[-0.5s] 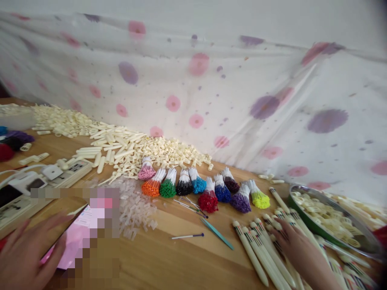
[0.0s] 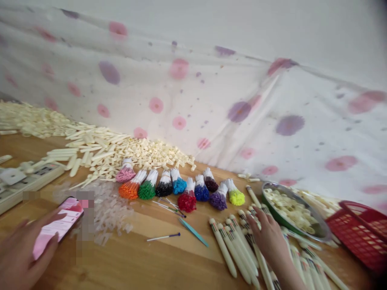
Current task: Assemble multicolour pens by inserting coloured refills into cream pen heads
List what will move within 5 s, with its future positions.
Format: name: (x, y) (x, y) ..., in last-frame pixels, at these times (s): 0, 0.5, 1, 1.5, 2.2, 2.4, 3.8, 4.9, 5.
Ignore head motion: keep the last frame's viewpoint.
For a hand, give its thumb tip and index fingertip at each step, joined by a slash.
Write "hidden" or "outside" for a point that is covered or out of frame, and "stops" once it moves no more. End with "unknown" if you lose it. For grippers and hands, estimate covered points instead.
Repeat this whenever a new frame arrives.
cream slotted pen barrel: hidden hidden hidden hidden (143, 229) (134, 235) (151, 246) (148, 256) (148, 254)
right hand: (250, 215)/(251, 209) (280, 206)/(271, 209) (185, 209)/(189, 222) (168, 226)/(163, 222) (166, 168)/(167, 167) (157, 157)/(159, 154) (162, 230)/(169, 245) (165, 241)/(159, 239) (164, 241)/(160, 238)

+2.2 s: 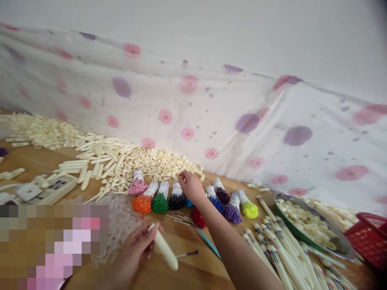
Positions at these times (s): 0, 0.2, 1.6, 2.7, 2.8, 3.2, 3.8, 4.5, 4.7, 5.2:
cream slotted pen barrel: (164, 247) (154, 255) (173, 267) (173, 279) (172, 277) (174, 280) (175, 267) (166, 285) (173, 271) (177, 271)
left hand: (157, 227)/(159, 230) (155, 230)/(158, 239) unknown
right hand: (178, 179)/(178, 178) (167, 168)/(169, 164) (184, 248)/(189, 265) (189, 261)/(182, 259) (188, 261)/(183, 258) (185, 260)/(186, 264) (185, 248)/(190, 261) (183, 254)/(180, 261) (180, 247)/(184, 265) (184, 244)/(194, 262)

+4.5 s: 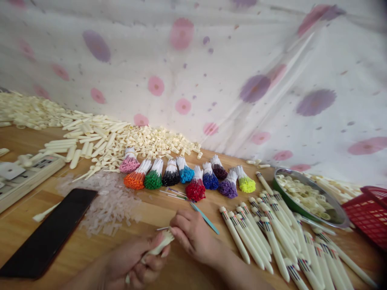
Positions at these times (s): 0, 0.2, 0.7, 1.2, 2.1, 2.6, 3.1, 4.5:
cream slotted pen barrel: (154, 253) (163, 240) (166, 241) (165, 260) (168, 236) (169, 242) (172, 249) (173, 224)
left hand: (167, 230)/(162, 256) (172, 239)/(170, 249) (174, 242)/(175, 246) (168, 245)/(165, 268) (173, 239)/(172, 242) (177, 234)/(170, 256) (174, 240)/(165, 266) (171, 224)/(166, 240)
right hand: (171, 227)/(170, 232) (171, 220)/(174, 235) (173, 217)/(183, 233) (172, 236)/(183, 250) (176, 214)/(182, 234) (180, 213)/(191, 228) (181, 218)/(194, 234) (181, 205)/(186, 221)

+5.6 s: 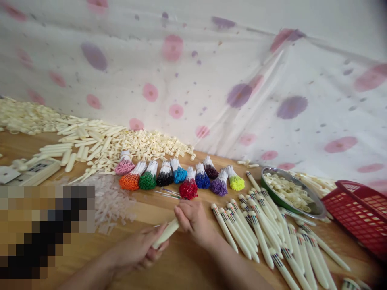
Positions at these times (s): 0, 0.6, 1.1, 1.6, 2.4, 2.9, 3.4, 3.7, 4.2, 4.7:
cream slotted pen barrel: (166, 234) (164, 241) (170, 219) (171, 219) (171, 224) (171, 234) (166, 234) (168, 226) (155, 212) (155, 212)
left hand: (167, 219)/(160, 248) (171, 221)/(161, 249) (177, 215)/(171, 228) (179, 222)/(173, 222) (174, 217)/(167, 235) (180, 236)/(166, 244) (164, 237)/(167, 234) (163, 221)/(163, 215) (134, 195)/(136, 194) (129, 186)/(131, 186)
right hand: (174, 207)/(177, 223) (180, 215)/(178, 226) (177, 201)/(178, 215) (176, 200)/(178, 213) (176, 203)/(177, 215) (173, 216)/(176, 224) (174, 220)/(176, 230) (187, 216)/(186, 219) (160, 165)/(163, 162) (134, 154)/(136, 154)

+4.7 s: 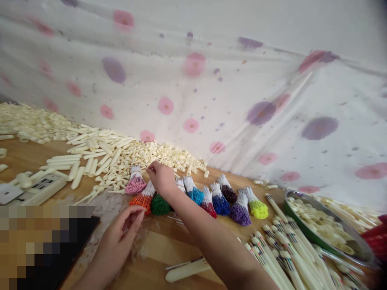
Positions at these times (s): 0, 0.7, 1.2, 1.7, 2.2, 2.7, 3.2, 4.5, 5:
cream pen plunger with round head: hidden (143, 218) (164, 248) (173, 257) (173, 257) (174, 261) (171, 258) (184, 240) (184, 240)
left hand: (144, 214)/(143, 211) (150, 228)/(148, 224) (163, 239)/(166, 256) (174, 246)/(169, 273) unknown
right hand: (148, 171)/(149, 172) (160, 226)/(158, 225) (182, 234)/(187, 236) (180, 250)/(180, 252) (177, 254)/(178, 266) (179, 251)/(180, 266) (177, 255)/(176, 263) (192, 226)/(193, 243) (151, 237)/(154, 229)

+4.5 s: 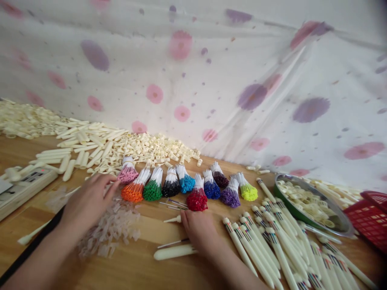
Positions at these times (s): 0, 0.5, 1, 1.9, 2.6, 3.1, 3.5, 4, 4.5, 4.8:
cream pen plunger with round head: hidden hidden hidden (162, 235) (164, 236) (166, 243) (166, 239) stops
left hand: (121, 184)/(120, 185) (113, 179)/(113, 182) unknown
right hand: (183, 210)/(184, 225) (143, 221)/(146, 214) (164, 208)/(165, 213) (168, 228)/(171, 236) (170, 232)/(171, 239) (172, 234)/(175, 245) (172, 231)/(172, 238) (174, 226)/(178, 241) (173, 228)/(175, 240) (172, 230)/(174, 243)

